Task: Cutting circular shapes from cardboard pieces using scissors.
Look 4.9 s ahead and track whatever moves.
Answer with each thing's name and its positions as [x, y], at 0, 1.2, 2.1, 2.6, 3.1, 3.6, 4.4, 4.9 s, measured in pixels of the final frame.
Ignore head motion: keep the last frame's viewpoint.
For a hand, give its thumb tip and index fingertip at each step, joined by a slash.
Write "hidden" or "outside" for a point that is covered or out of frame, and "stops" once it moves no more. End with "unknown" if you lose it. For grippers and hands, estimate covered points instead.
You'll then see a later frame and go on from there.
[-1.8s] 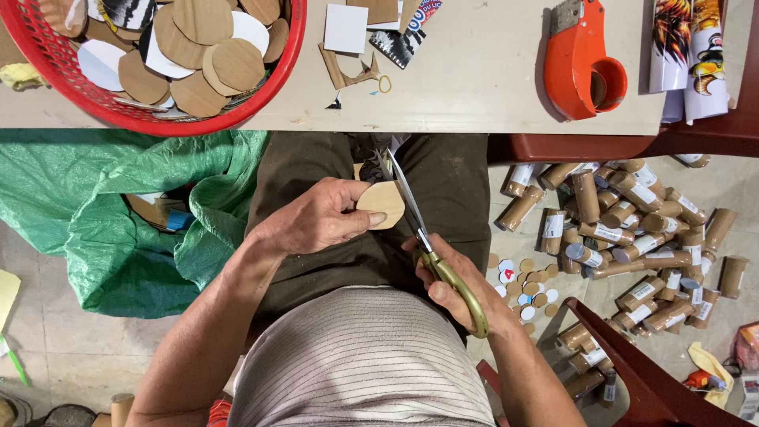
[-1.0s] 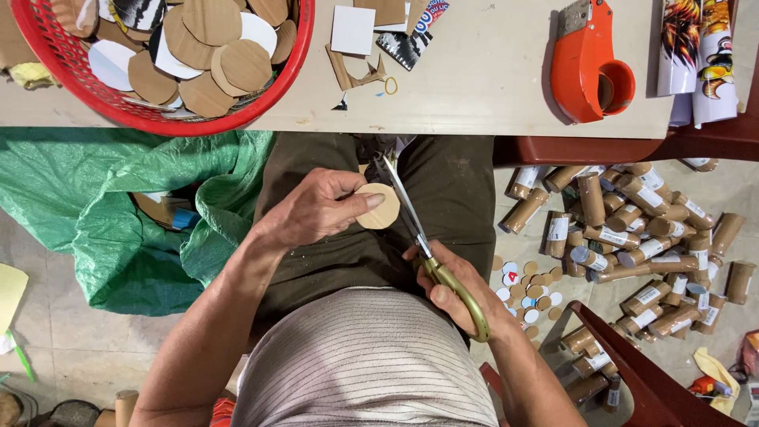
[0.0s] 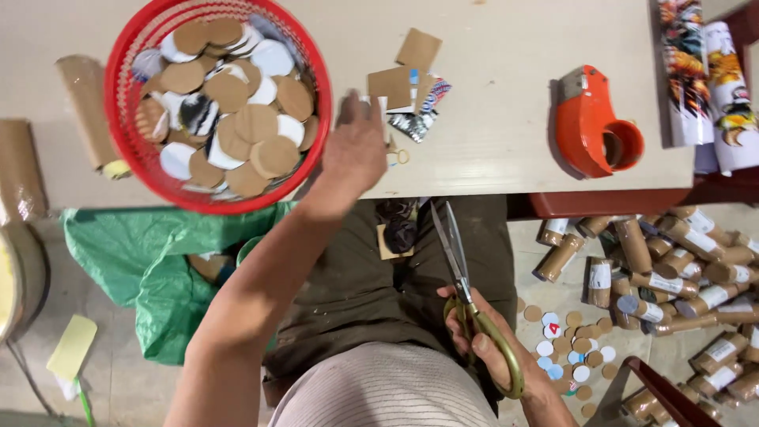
gold-handled scissors: [465, 297] [440, 291] [446, 308] [435, 306] [430, 312] [429, 314] [425, 316] [423, 309]
brown cardboard piece with white back: [372, 113] [395, 230] [386, 233] [386, 248] [383, 253] [379, 242] [375, 259] [373, 243]
left hand: [375, 142]/[367, 95] [390, 247]/[391, 235] [379, 248]/[386, 232] [392, 262]/[402, 267] [388, 267]/[391, 276] [368, 255]/[379, 260] [383, 267]/[381, 277] [381, 258]/[393, 258]
right hand: [477, 331]/[443, 292] [425, 351]/[420, 274] [446, 350]/[427, 309] [423, 355]/[429, 312] [433, 353]/[418, 315] [425, 343]/[409, 315] [430, 351]/[412, 318] [423, 346]/[412, 315]

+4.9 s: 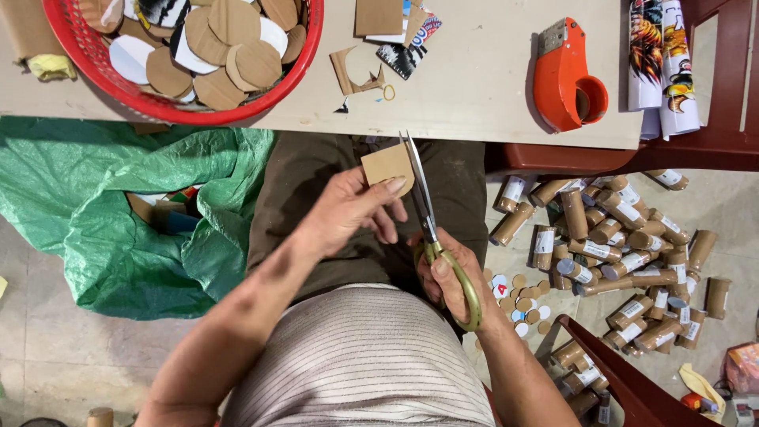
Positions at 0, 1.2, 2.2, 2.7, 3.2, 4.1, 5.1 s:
gold-handled scissors: [431, 238] [428, 239] [429, 247] [429, 242] [431, 250] [429, 245] [453, 229]
brown cardboard piece with white back: [388, 170] [385, 173] [381, 188] [386, 195] [379, 195] [387, 201] [215, 67]
left hand: [396, 183]/[404, 189] [393, 179]/[399, 189] [389, 198]/[385, 210] [396, 206]/[394, 218] [382, 200]/[371, 216] [393, 200]/[389, 217] [248, 18]/outside
right hand: [438, 263]/[414, 252] [431, 272]/[419, 259] [432, 268]/[411, 265] [432, 280]/[411, 247] [430, 272]/[412, 264] [434, 288]/[410, 246] [473, 249]/[428, 236]

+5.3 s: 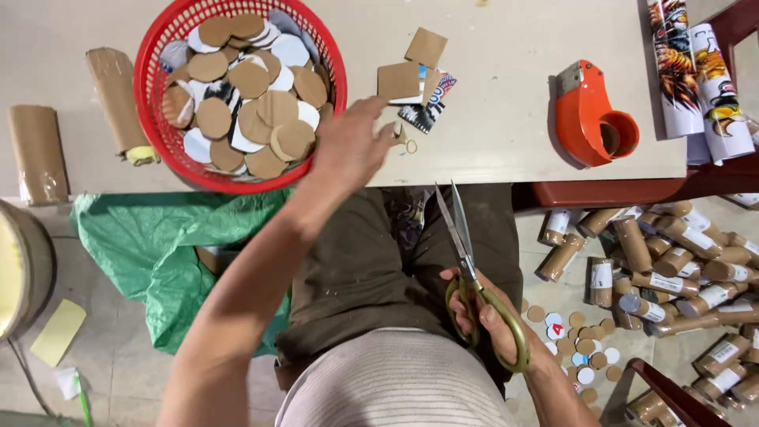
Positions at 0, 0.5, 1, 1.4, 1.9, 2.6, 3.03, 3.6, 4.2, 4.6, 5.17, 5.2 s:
gold-handled scissors: [470, 276] [483, 267] [451, 271] [443, 285] [435, 287] [438, 297] [438, 292] [439, 298] [437, 296] stops
brown cardboard piece: [398, 81] [406, 93] [394, 213] [390, 234] [393, 240] [385, 232] [394, 239] [388, 238] [393, 233] [392, 236] [387, 227] [384, 228]
left hand: [389, 130]/[384, 102] [397, 112]/[395, 85] [403, 217]/[399, 204] [389, 233]/[393, 225] [393, 239]/[394, 234] [390, 236]/[393, 227] [404, 254]/[409, 267] [389, 250]/[386, 264] [402, 241]/[413, 247] [401, 245]/[404, 261] [399, 247]/[408, 252] [399, 247]/[411, 250]
right hand: [487, 310]/[444, 279] [502, 282]/[456, 272] [450, 311]/[435, 267] [435, 332]/[429, 275] [435, 325]/[424, 293] [438, 318]/[424, 309] [432, 330]/[426, 298] [442, 316]/[428, 311] [431, 325]/[429, 309] [441, 314]/[419, 303] [432, 317]/[424, 313] [431, 318]/[427, 315]

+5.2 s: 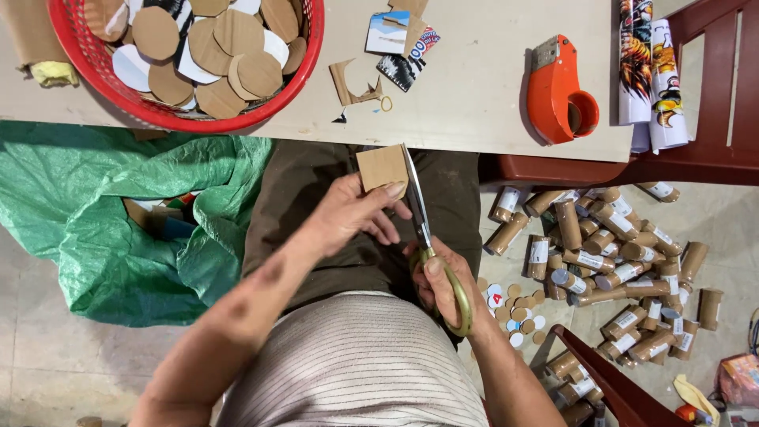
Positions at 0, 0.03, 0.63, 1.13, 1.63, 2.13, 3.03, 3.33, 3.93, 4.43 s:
brown cardboard piece: [382, 170] [380, 170] [388, 186] [395, 170] [393, 186] [388, 188] [392, 190] [384, 191] [385, 200] [383, 193]
left hand: [395, 190]/[401, 197] [395, 190]/[405, 196] [396, 198]/[389, 215] [400, 198]/[407, 195] [403, 198]/[401, 212] [395, 198]/[383, 211] [402, 197]/[400, 219] [395, 205]/[388, 222] [394, 196]/[391, 212] [391, 195]/[393, 205]
right hand: [428, 259]/[411, 261] [427, 260]/[414, 263] [440, 261]/[407, 259] [438, 256]/[409, 252] [442, 268]/[410, 251] [442, 262]/[410, 258] [445, 259]/[409, 249] [442, 260]/[411, 258] [431, 280]/[407, 247] [432, 271]/[409, 258]

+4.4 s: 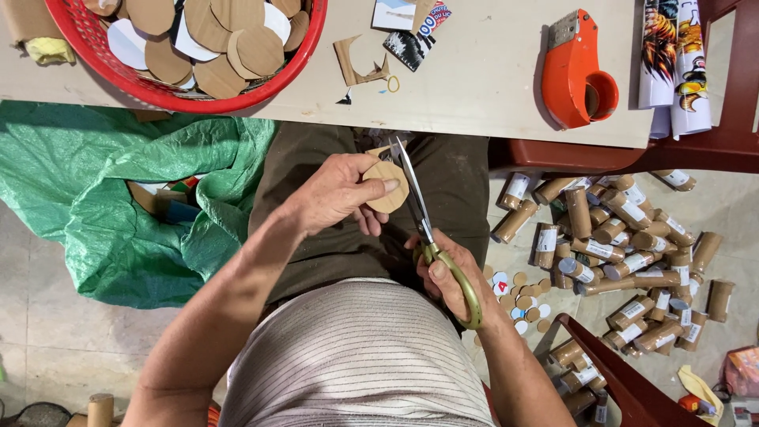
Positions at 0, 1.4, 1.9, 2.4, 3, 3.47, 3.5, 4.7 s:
gold-handled scissors: [428, 241] [478, 222] [485, 207] [439, 215] [422, 236] [422, 239] [422, 239] [416, 240]
brown cardboard piece: [384, 186] outside stops
blue and white printed cardboard piece: [394, 13] [394, 13] [414, 31] [383, 156] [376, 191] [378, 191] [379, 191] [367, 175]
left hand: [393, 189]/[395, 199] [406, 45]/outside [412, 66]/outside [393, 156]/[384, 149] [382, 188]/[383, 190] [385, 191]/[381, 196] [384, 191]/[381, 196] [371, 183]/[379, 183]
right hand: [434, 267]/[410, 252] [492, 240]/[450, 222] [498, 218]/[454, 211] [430, 249]/[424, 212] [412, 281]/[408, 230] [422, 273]/[405, 245] [423, 271]/[405, 247] [414, 277]/[401, 240]

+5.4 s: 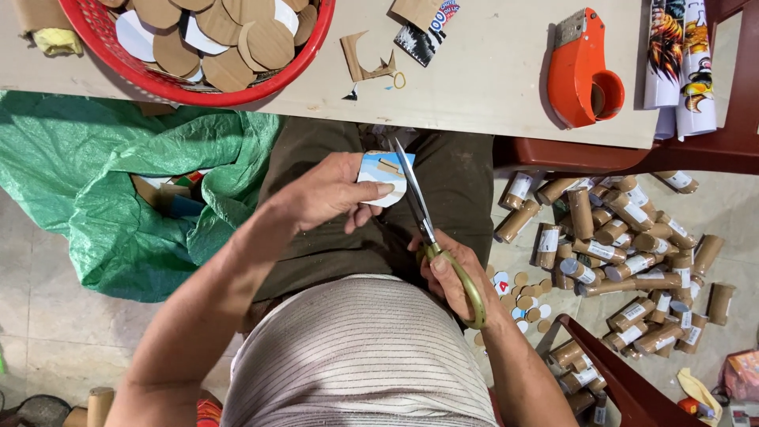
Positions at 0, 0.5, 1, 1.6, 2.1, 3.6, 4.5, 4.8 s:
blue and white printed cardboard piece: [384, 178] [389, 157] [398, 178] [384, 181] [395, 186] [388, 180] [387, 196] [389, 186]
left hand: [390, 188]/[390, 195] [392, 178]/[398, 182] [411, 194]/[408, 213] [388, 197]/[374, 212] [404, 190]/[408, 204] [399, 191]/[400, 195] [393, 207]/[387, 220] [399, 187]/[408, 195]
right hand: [436, 260]/[413, 255] [436, 255]/[410, 248] [446, 264]/[415, 245] [442, 263]/[416, 260] [438, 277]/[420, 252] [435, 268]/[414, 257] [443, 272]/[416, 258] [438, 279]/[416, 247]

